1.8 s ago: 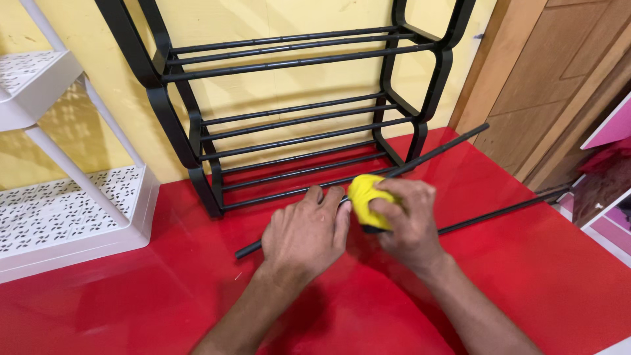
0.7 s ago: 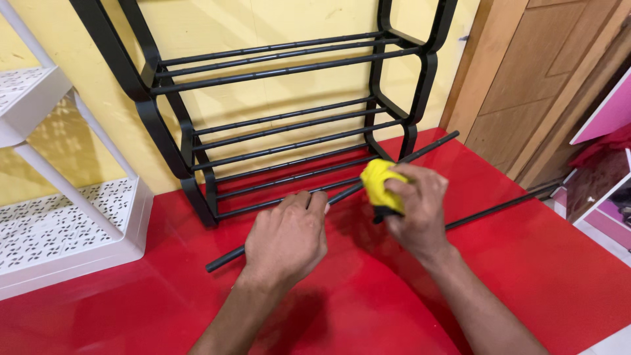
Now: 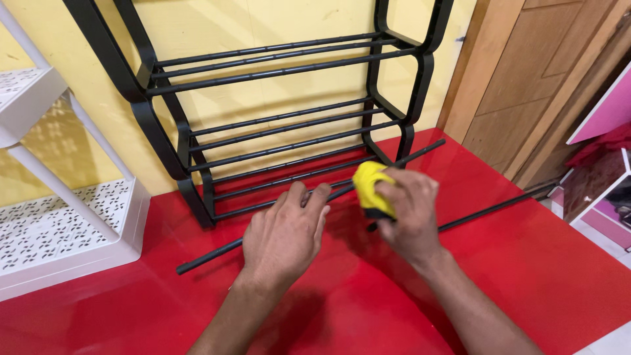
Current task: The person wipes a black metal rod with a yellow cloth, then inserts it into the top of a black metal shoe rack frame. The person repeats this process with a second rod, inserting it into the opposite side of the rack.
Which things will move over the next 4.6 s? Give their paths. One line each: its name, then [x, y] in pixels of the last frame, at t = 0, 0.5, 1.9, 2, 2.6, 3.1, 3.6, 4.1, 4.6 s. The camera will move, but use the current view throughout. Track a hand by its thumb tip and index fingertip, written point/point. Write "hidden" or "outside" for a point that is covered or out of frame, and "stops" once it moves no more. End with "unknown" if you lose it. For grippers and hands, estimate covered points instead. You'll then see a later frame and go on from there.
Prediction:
black metal rod: [320, 201] [317, 204] [296, 212] [297, 212] [269, 223] [267, 226] [262, 227] [253, 228] [246, 227]
yellow cloth with black trim: [373, 190] [371, 192] [397, 176] [388, 181] [381, 187] [379, 189] [395, 181] [401, 178] [390, 186]
left hand: [323, 211]/[320, 193] [321, 214]/[318, 195] [309, 221]/[323, 192] [311, 222]/[322, 192] [316, 212]/[315, 194] [316, 221]/[326, 190] [315, 218]/[319, 190] [312, 213]/[311, 194] [293, 206]/[293, 181]
right hand: [369, 205]/[377, 189] [368, 207]/[376, 193] [387, 190]/[399, 173] [383, 197]/[393, 179] [379, 198]/[389, 184] [375, 201]/[388, 184] [388, 193]/[403, 176] [396, 190]/[411, 170] [392, 206]/[397, 174]

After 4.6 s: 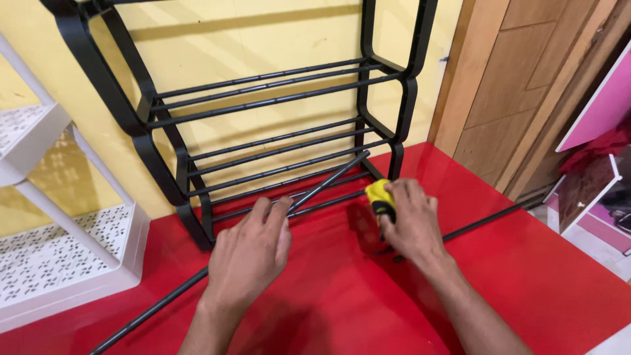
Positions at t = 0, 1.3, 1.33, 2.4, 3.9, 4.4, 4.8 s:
black metal rod: [242, 247] [277, 11] [273, 7] outside outside stops
yellow cloth with black trim: [382, 199] [356, 231] stops
left hand: [287, 224]/[286, 199] outside outside outside/[282, 10] [296, 1]/outside outside outside
right hand: [384, 218]/[388, 187] [440, 69]/[457, 37] [441, 60]/[460, 26] [409, 15]/outside [403, 15]/outside outside [122, 15]/outside

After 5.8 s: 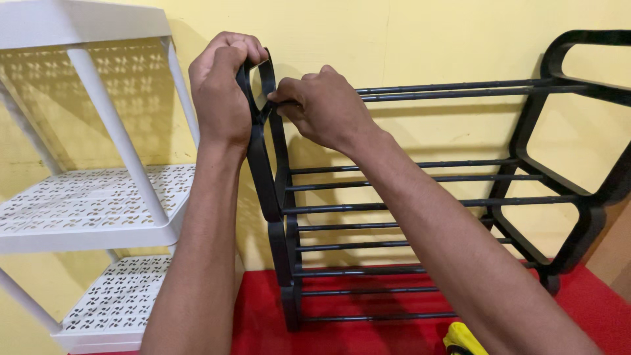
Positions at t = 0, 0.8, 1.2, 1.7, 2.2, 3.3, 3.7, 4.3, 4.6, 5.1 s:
left hand: [237, 47]/[255, 60] [217, 80]/[262, 72] [247, 84]/[271, 89] [254, 91]/[256, 91] [262, 126]/[275, 133] [282, 209]/[292, 216] [276, 222]/[291, 216] [288, 253]/[295, 253] [268, 268]/[279, 269] [349, 335]/[346, 321]
right hand: [279, 110]/[276, 101] outside outside/[603, 71] outside/[598, 65] [619, 88]/[562, 100] [551, 210]/[522, 208] [542, 219]/[512, 211] [536, 253]/[499, 251] [547, 272]/[519, 269] outside

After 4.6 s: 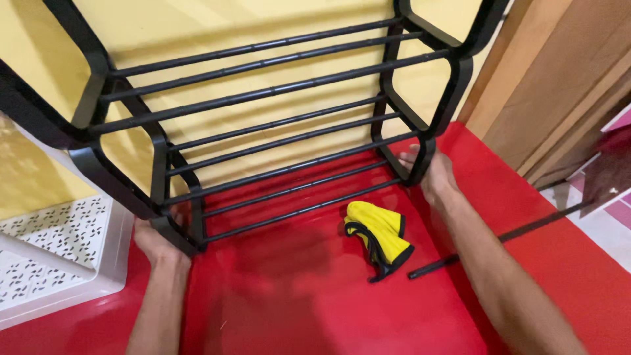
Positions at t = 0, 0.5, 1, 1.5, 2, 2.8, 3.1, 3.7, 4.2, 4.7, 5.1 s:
black metal rod: [508, 237] [525, 251] outside outside [481, 309] [405, 276] [406, 270] [400, 269] [414, 256] [420, 239] [427, 244]
yellow cloth with black trim: [378, 235] [378, 235] [378, 235] [369, 227] [363, 240] [355, 237] [356, 236] [343, 241] [350, 235] [366, 226] [379, 223]
left hand: [147, 209]/[162, 206] [239, 252]/[230, 241] [374, 314]/[374, 296] [350, 301]/[352, 292] [342, 260]/[340, 254] [338, 249]/[325, 231] [336, 247]/[320, 221] [331, 245]/[313, 222] [331, 241]/[329, 236] stops
right hand: [429, 143]/[408, 146] [450, 258]/[434, 242] [415, 290]/[404, 282] [365, 242]/[372, 197] [387, 257]/[368, 233] [372, 261]/[360, 235] [369, 255]/[356, 229] [362, 257]/[352, 235] [367, 252]/[357, 232] [376, 248]/[365, 225] [386, 244]/[378, 218]

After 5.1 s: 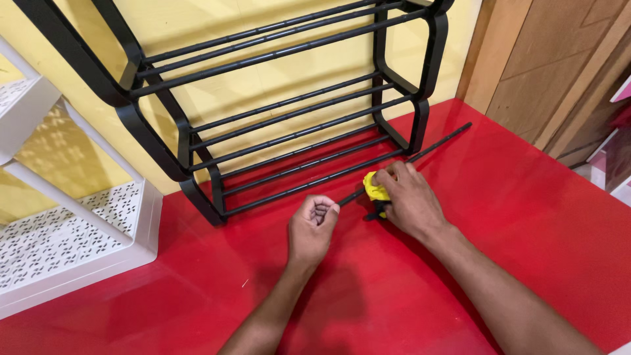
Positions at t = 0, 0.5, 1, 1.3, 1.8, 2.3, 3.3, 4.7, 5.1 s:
black metal rod: [399, 166] [401, 169] [405, 174] [397, 180] [404, 180] [408, 173] [416, 142] [427, 159] [422, 158]
yellow cloth with black trim: [377, 188] [380, 190] [374, 195] [354, 211] [359, 213] [359, 207] [383, 179] [380, 186] [392, 175]
left hand: [335, 206]/[333, 206] [341, 219]/[339, 201] [339, 221]/[341, 208] [344, 224]/[337, 215] [340, 223]/[335, 224] [338, 220]/[332, 218] [336, 203]/[324, 230] [363, 188]/[358, 181] [366, 187]/[359, 176]
right hand: [384, 206]/[374, 181] [395, 205]/[379, 181] [388, 209]/[374, 184] [372, 221]/[357, 198] [377, 222]/[361, 198] [377, 218]/[361, 197] [393, 189]/[382, 179] [393, 194]/[388, 173] [393, 183]/[396, 163]

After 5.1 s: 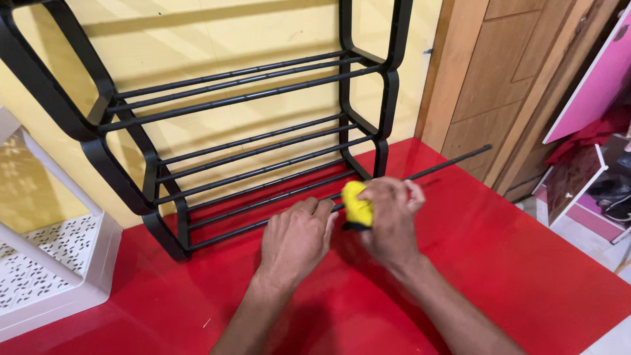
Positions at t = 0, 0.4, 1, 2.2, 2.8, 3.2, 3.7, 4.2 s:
black metal rod: [383, 189] [375, 190] [362, 198] [334, 207] [328, 213] [322, 218] [311, 224] [300, 224]
yellow cloth with black trim: [358, 205] [368, 197] [348, 214] [369, 199] [346, 217] [353, 215] [351, 218] [351, 213]
right hand: [360, 212]/[361, 194] [367, 205]/[370, 187] [356, 213]/[354, 203] [373, 204]/[370, 195] [355, 215]/[356, 210] [353, 212]/[360, 209] [353, 215]/[359, 212] [357, 212]/[356, 204]

